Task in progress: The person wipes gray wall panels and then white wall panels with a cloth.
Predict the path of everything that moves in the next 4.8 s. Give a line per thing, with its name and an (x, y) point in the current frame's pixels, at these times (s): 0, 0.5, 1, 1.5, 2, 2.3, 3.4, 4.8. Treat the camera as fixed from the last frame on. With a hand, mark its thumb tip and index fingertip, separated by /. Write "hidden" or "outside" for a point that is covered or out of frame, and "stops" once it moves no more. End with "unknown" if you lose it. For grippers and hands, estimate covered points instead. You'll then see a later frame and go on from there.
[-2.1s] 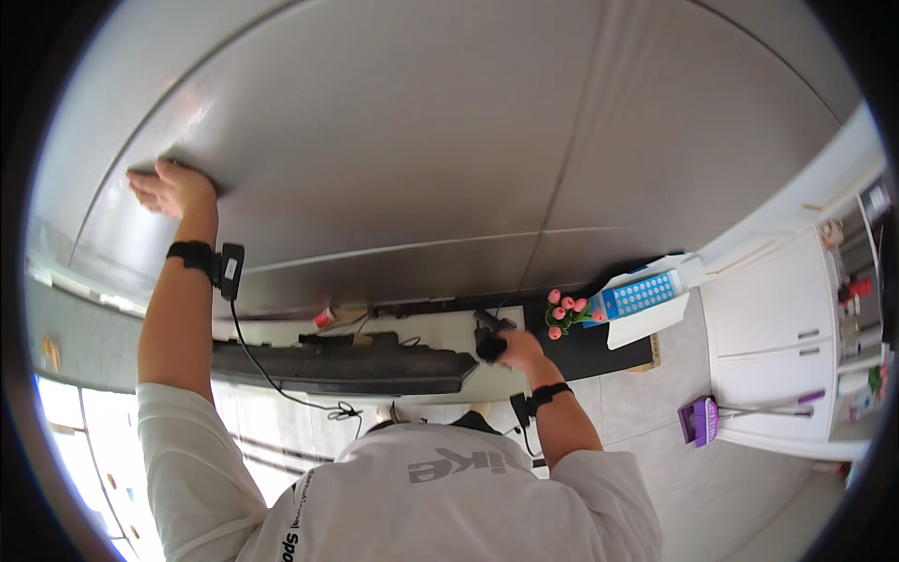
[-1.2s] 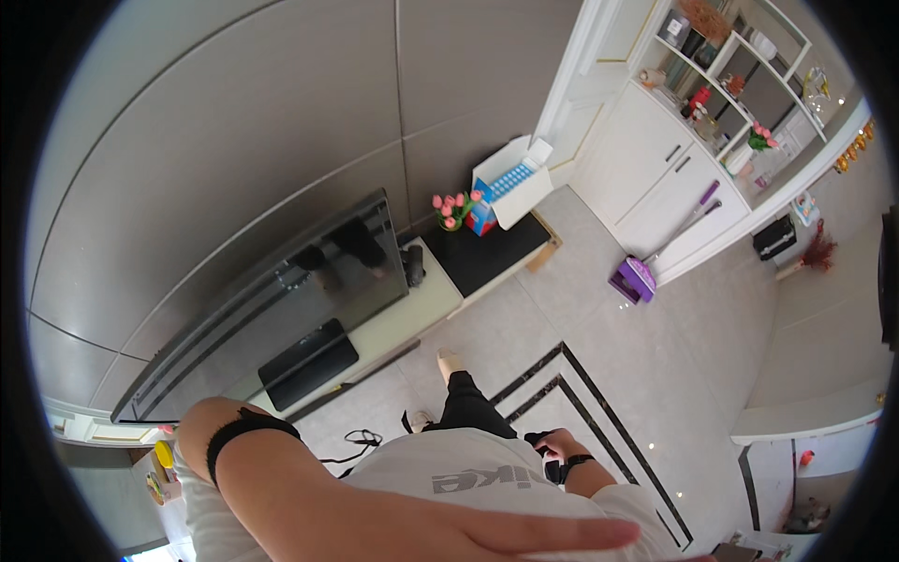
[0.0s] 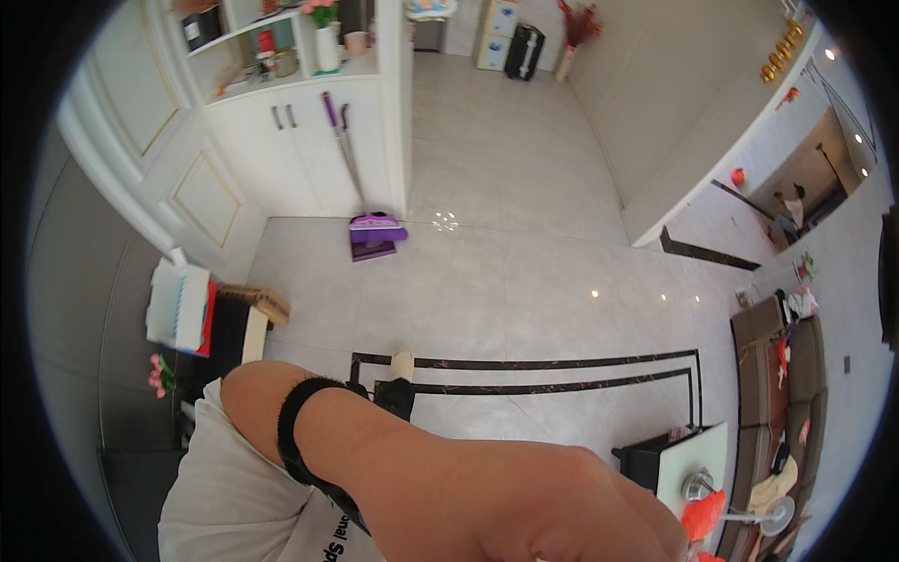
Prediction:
black cloth: hidden hidden hidden (644, 231) (670, 145) (655, 92) (650, 58) (732, 81)
left hand: outside (639, 70)/(656, 76) (646, 67)/(648, 67) (560, 79)/(559, 83) (590, 66)/(588, 67) (634, 71)/(634, 71) (648, 57)/(648, 60) (682, 73)/(688, 69)
right hand: (510, 495)/(514, 495) (534, 452)/(539, 456) (589, 331)/(589, 339) (640, 227)/(646, 234) (672, 142)/(673, 146) (657, 90)/(662, 93) (659, 54)/(660, 57) (732, 80)/(741, 77)

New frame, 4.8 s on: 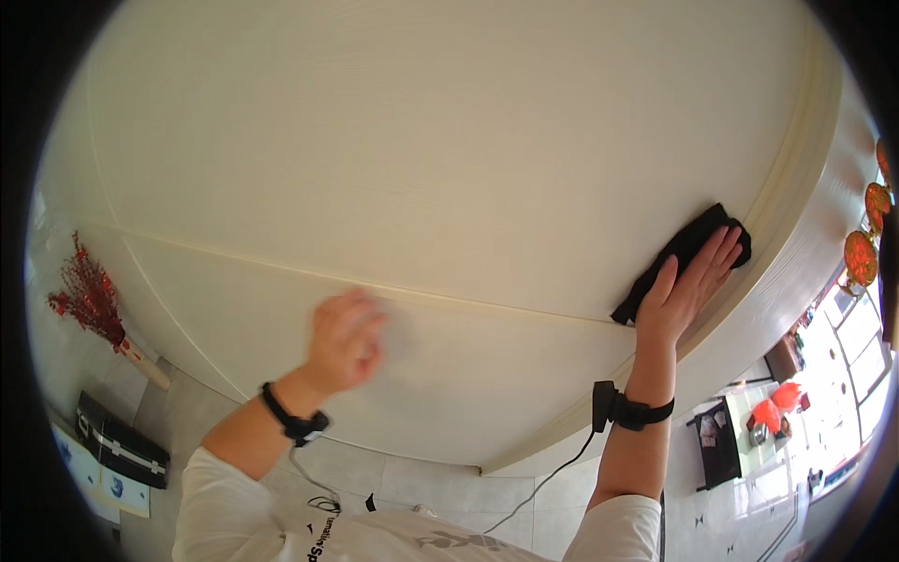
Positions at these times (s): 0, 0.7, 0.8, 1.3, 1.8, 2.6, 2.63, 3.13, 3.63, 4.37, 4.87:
black cloth: (683, 261) (266, 196) (318, 204) (707, 306) (501, 219) (83, 195) (80, 188) hidden hidden hidden hidden
left hand: (370, 335)/(383, 315) (219, 283)/(204, 253) (213, 280)/(193, 250) (190, 290)/(160, 264) (227, 284)/(215, 242) (107, 268)/(101, 248) (109, 268)/(102, 248) (121, 292)/(112, 267) (132, 299)/(121, 273) (125, 313)/(121, 290) (125, 300)/(113, 274)
right hand: (671, 248)/(724, 223) (253, 211)/(251, 152) (295, 221)/(300, 153) (702, 291)/(754, 269) (492, 199)/(569, 154) (86, 208)/(77, 197) unknown

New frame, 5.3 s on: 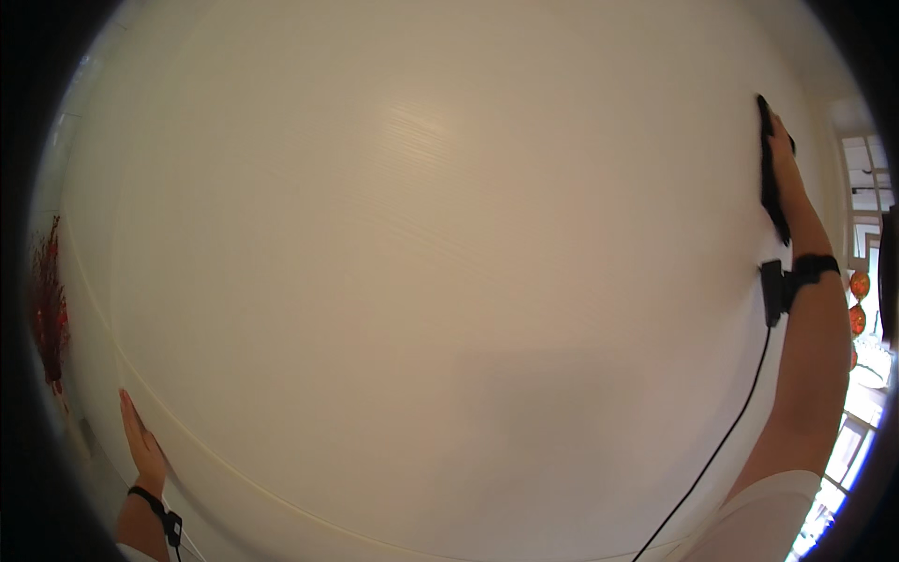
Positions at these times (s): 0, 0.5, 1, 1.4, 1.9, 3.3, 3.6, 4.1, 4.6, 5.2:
black cloth: (771, 166) (776, 267) (792, 192) outside outside (746, 324) (633, 146) (316, 105) (718, 262) (753, 390)
left hand: (143, 420)/(129, 390) (130, 361)/(128, 361) (121, 381)/(111, 374) unknown
right hand: (761, 119)/(756, 98) (776, 241)/(782, 217) (788, 152)/(792, 121) unknown

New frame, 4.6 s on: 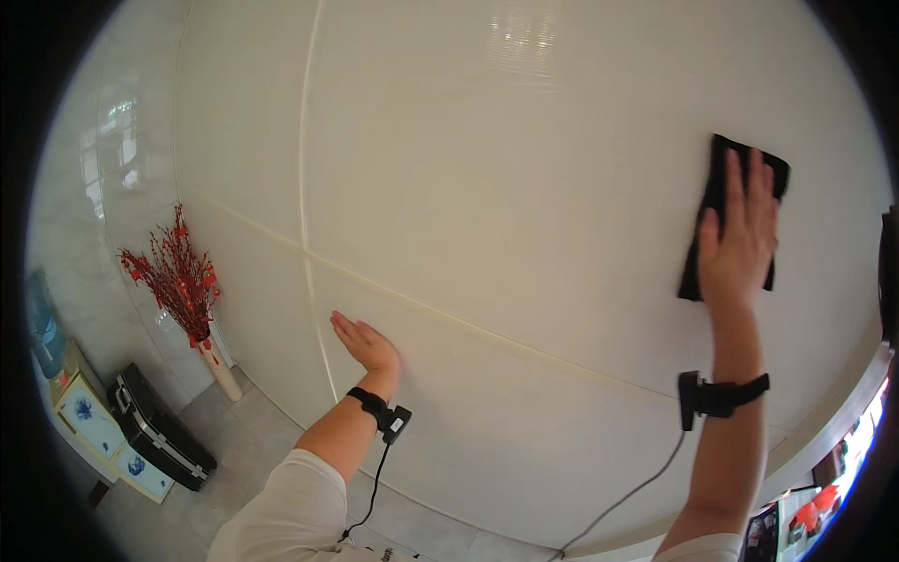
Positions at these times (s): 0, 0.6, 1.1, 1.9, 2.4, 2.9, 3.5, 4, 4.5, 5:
black cloth: (733, 218) (827, 368) (634, 150) (608, 403) (716, 451) (709, 467) (736, 458) (675, 425) (667, 473) outside
left hand: (356, 318)/(335, 309) (361, 322)/(341, 312) (370, 326)/(348, 315) (427, 355)/(419, 318) (395, 349)/(372, 309) (392, 346)/(371, 307) (414, 346)/(386, 304) (436, 351)/(405, 308) outside outside
right hand: (718, 206)/(733, 146) (846, 342)/(861, 340) (601, 122)/(624, 76) (578, 397)/(609, 371) (739, 437)/(756, 443) (731, 457)/(751, 457) (751, 449)/(771, 440) (652, 421)/(676, 405) (610, 455)/(656, 420) outside/(676, 544)

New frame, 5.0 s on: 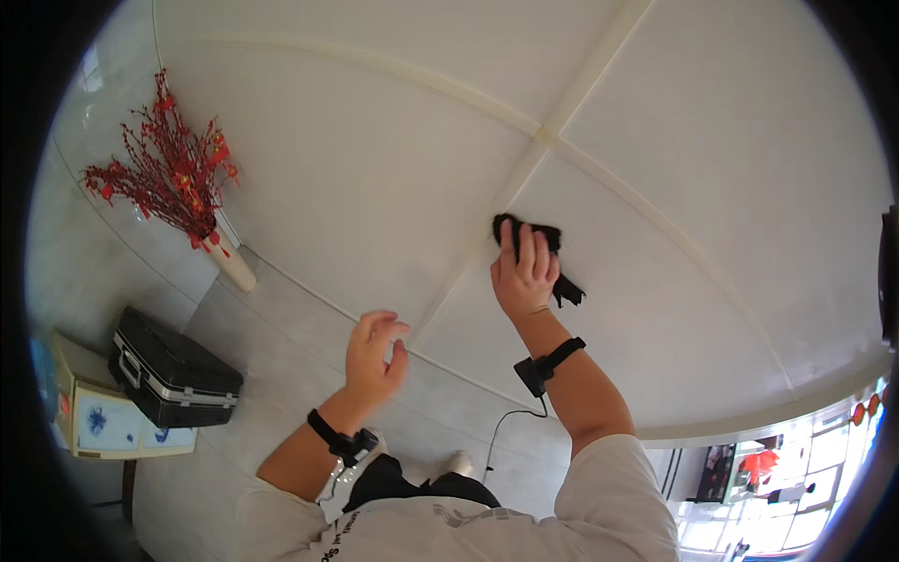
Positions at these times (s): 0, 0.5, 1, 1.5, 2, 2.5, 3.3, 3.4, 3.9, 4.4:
black cloth: (537, 253) (689, 300) (681, 286) (607, 235) (586, 305) (688, 421) (666, 330) (672, 327) (642, 351) (647, 334)
left hand: (396, 339)/(404, 327) (401, 233)/(399, 199) (409, 219)/(398, 192) (407, 219)/(399, 195) unknown
right hand: (510, 248)/(509, 219) (694, 286)/(727, 275) (688, 263)/(718, 253) (594, 206)/(590, 181) (581, 289)/(569, 271) (700, 404)/(704, 399) (672, 294)/(707, 250) (675, 290)/(709, 245) (653, 330)/(662, 291) (657, 304)/(665, 264)

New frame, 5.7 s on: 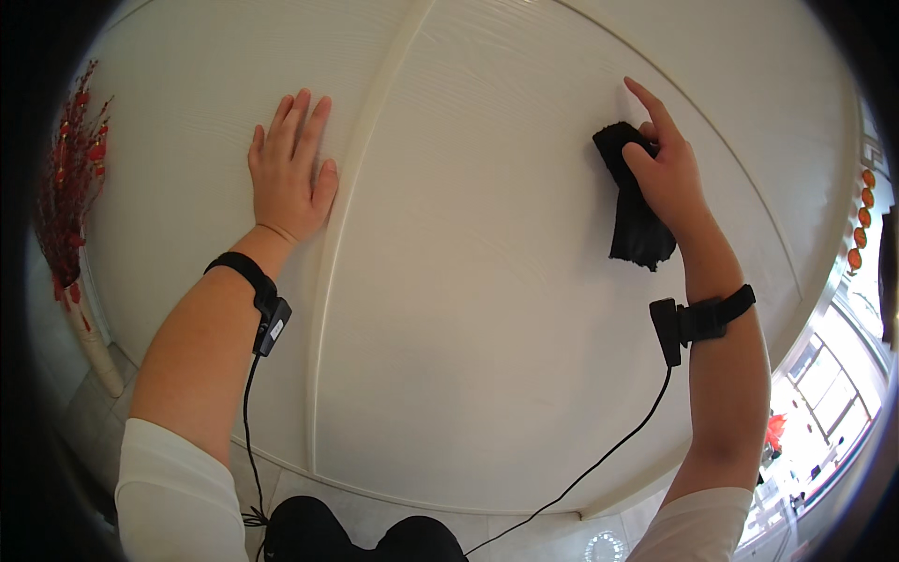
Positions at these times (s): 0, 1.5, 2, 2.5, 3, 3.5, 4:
black cloth: (636, 197) (619, 178) (673, 226) (659, 259) (644, 212) (626, 251) (644, 212)
right hand: (634, 147)/(626, 85) (623, 128)/(627, 35) (700, 186)/(716, 155) (668, 213)/(687, 199) (640, 141)/(644, 81) (618, 200)/(600, 148) (635, 141)/(638, 85)

